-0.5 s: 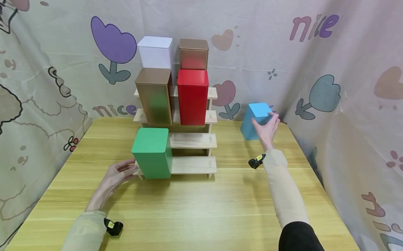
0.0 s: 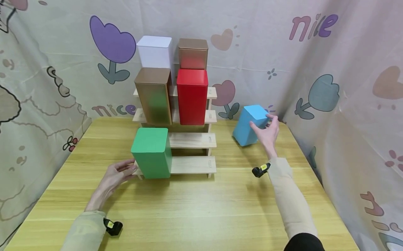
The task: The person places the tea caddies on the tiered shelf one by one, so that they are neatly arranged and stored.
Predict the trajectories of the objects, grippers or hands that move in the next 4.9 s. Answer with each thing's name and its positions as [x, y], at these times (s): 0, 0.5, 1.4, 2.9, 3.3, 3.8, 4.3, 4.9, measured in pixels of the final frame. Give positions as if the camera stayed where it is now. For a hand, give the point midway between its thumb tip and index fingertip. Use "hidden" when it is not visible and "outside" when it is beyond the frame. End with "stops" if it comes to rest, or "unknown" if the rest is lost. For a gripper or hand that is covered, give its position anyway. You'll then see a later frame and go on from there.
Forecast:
light blue tea caddy: [251, 125] [248, 117] [234, 124] [194, 150] stops
right hand: [257, 118] [259, 111] [249, 118] [202, 146] [200, 145] stops

